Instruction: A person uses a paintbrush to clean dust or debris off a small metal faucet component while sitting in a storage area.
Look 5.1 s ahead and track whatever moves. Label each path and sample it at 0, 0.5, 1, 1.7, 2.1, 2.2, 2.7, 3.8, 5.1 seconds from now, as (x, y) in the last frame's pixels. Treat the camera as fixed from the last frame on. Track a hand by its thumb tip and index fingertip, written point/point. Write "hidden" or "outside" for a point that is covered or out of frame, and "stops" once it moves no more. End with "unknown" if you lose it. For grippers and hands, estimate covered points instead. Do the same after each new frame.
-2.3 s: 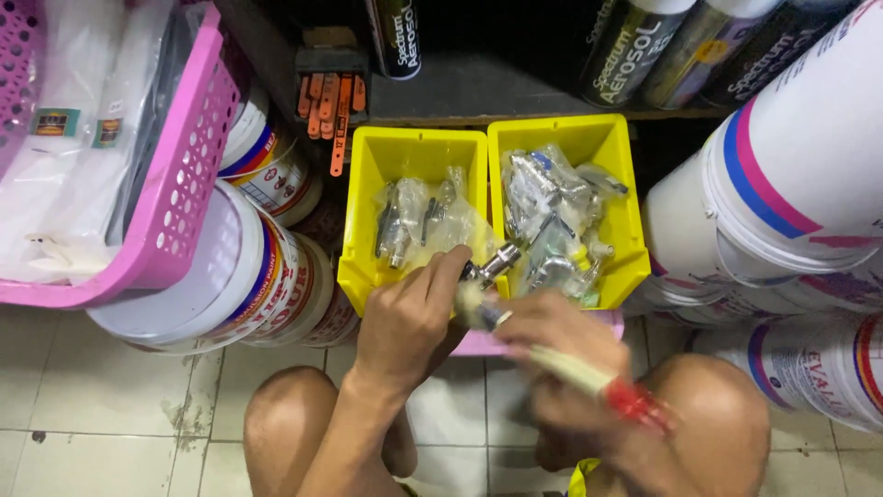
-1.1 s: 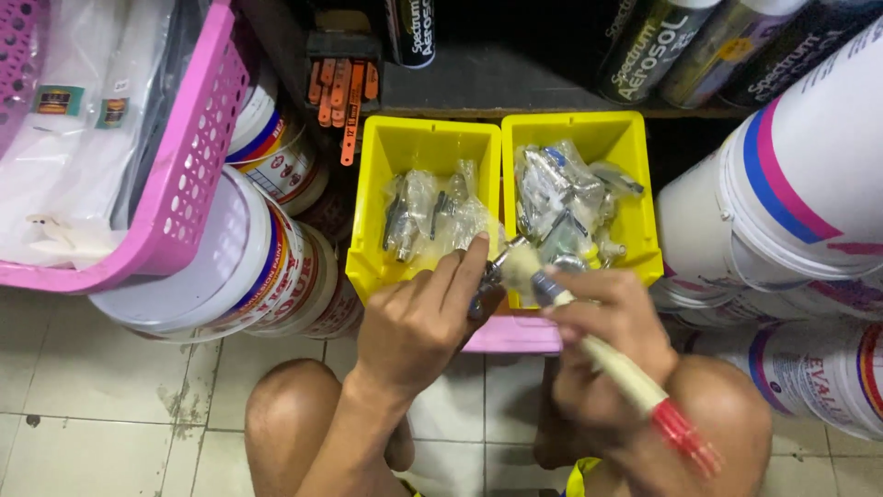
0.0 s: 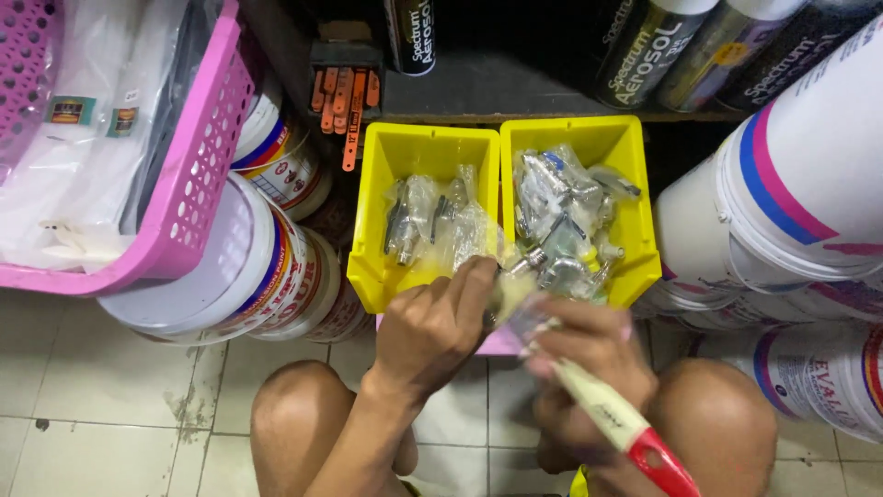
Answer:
paintbrush with cream and red handle: (586, 391) (616, 367) (636, 364) (571, 382) (565, 389) (557, 372) (521, 348) (640, 349) (592, 345)
chrome faucet with black lever: (508, 273) (488, 273) (489, 269) (459, 249) (437, 254) (430, 252) (433, 267) (437, 281) (433, 275)
empty clear plastic bag: (466, 240) (466, 237) (468, 228) (482, 250) (477, 254) (474, 252) (482, 253) (493, 267) (497, 256)
left hand: (494, 284)/(479, 254) (496, 287)/(461, 243) (504, 337)/(489, 252) (447, 262)/(469, 219) (436, 260)/(453, 233) (431, 257)/(449, 232) (440, 265)/(444, 218) (451, 295)/(466, 269) (447, 288)/(467, 274)
right hand: (535, 348)/(538, 338) (555, 344)/(554, 324) (590, 348)/(572, 335) (537, 376)/(515, 364) (531, 379)/(502, 368) (513, 351)/(503, 343) (484, 336)/(469, 324) (590, 327)/(599, 311) (557, 334)/(566, 318)

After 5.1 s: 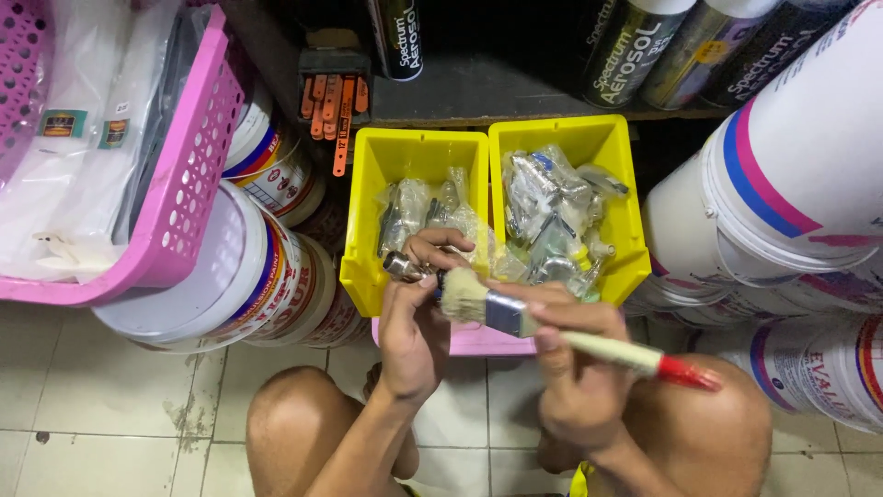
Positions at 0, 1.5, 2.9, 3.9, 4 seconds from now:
paintbrush with cream and red handle: (577, 338) (572, 327) (527, 301) (508, 296) (510, 294)
chrome faucet with black lever: (421, 273) (414, 264) (404, 286) (396, 271) (401, 273)
empty clear plastic bag: (483, 253) (477, 253) (464, 270) (466, 259) (466, 260)
left hand: (434, 285)/(454, 271) (394, 245)/(429, 246) (401, 243)/(417, 257) (390, 234)/(404, 248) (397, 236)/(411, 250)
right hand: (542, 328)/(551, 312) (526, 322)/(530, 307) (531, 298)/(512, 296) (508, 294)/(486, 283) (512, 291)/(489, 279)

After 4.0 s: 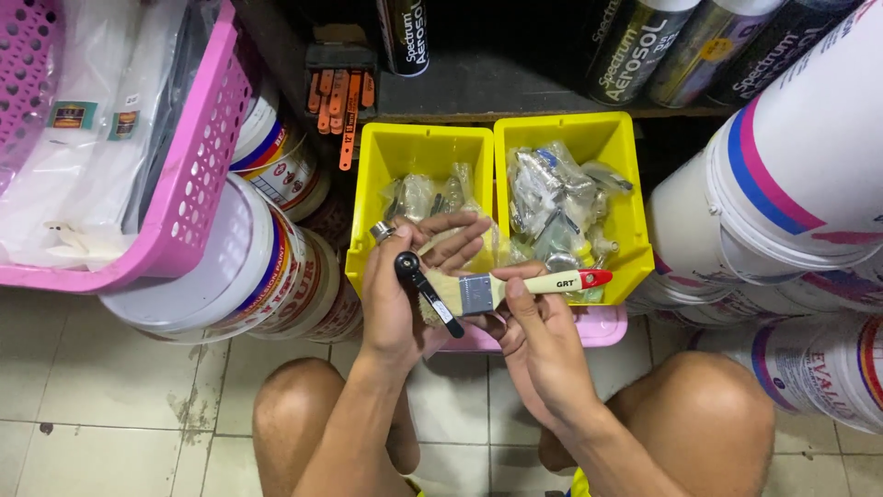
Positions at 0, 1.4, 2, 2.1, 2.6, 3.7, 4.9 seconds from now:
paintbrush with cream and red handle: (516, 289) (624, 327) (556, 343) (609, 327) (606, 312) (586, 286) (565, 287)
chrome faucet with black lever: (408, 266) (395, 260) (424, 273) (427, 269) (442, 274) (465, 294) (485, 262)
empty clear plastic bag: (473, 254) (470, 255) (488, 253) (476, 244) (478, 242) (493, 249) (480, 231)
left hand: (405, 229)/(418, 243) (388, 226)/(400, 239) (425, 235)/(471, 234) (422, 237)/(442, 254) (440, 237)/(491, 251) (467, 251)/(500, 288) (492, 287)/(476, 237)
right hand: (518, 286)/(495, 273) (589, 334)/(580, 315) (505, 340)/(500, 324) (566, 329)/(566, 307) (559, 313)/(562, 293) (569, 287)/(552, 282) (529, 293)/(525, 292)

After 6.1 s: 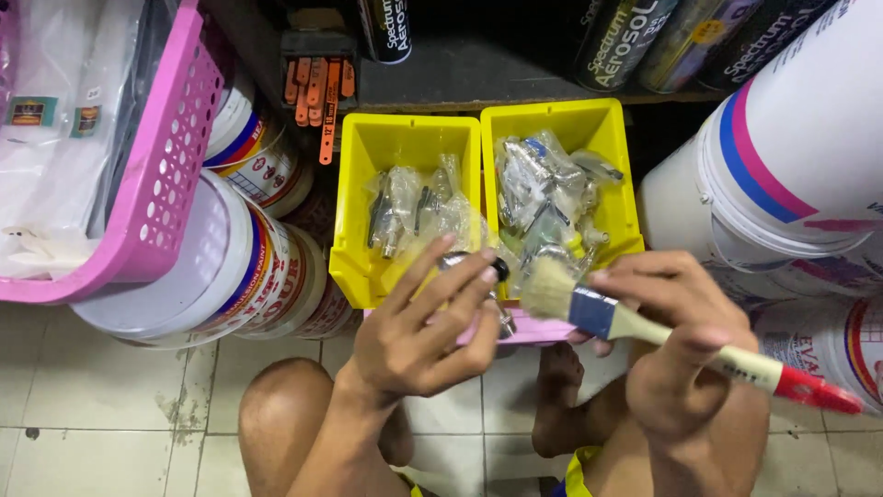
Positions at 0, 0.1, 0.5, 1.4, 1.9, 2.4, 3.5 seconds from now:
paintbrush with cream and red handle: (683, 345) (673, 353) (682, 370) (679, 318) (561, 303) (554, 350) (568, 338)
chrome faucet with black lever: (487, 276) (487, 280) (512, 319) (481, 327) (502, 293) (472, 284) (478, 310)
empty clear plastic bag: (453, 237) (446, 246) (438, 261) (457, 262) (428, 256) (431, 264) (465, 263)
left hand: (500, 296)/(499, 302) (512, 312)/(503, 323) (511, 331)/(500, 348) (469, 325)/(471, 335) (479, 305)/(483, 265) (461, 286)/(477, 259) (492, 302)/(476, 246)
right hand: (715, 333)/(596, 287) (695, 343)/(587, 298) (680, 360)/(581, 313) (656, 290)/(573, 302) (525, 299)/(496, 310) (511, 325)/(497, 311) (524, 322)/(495, 330)

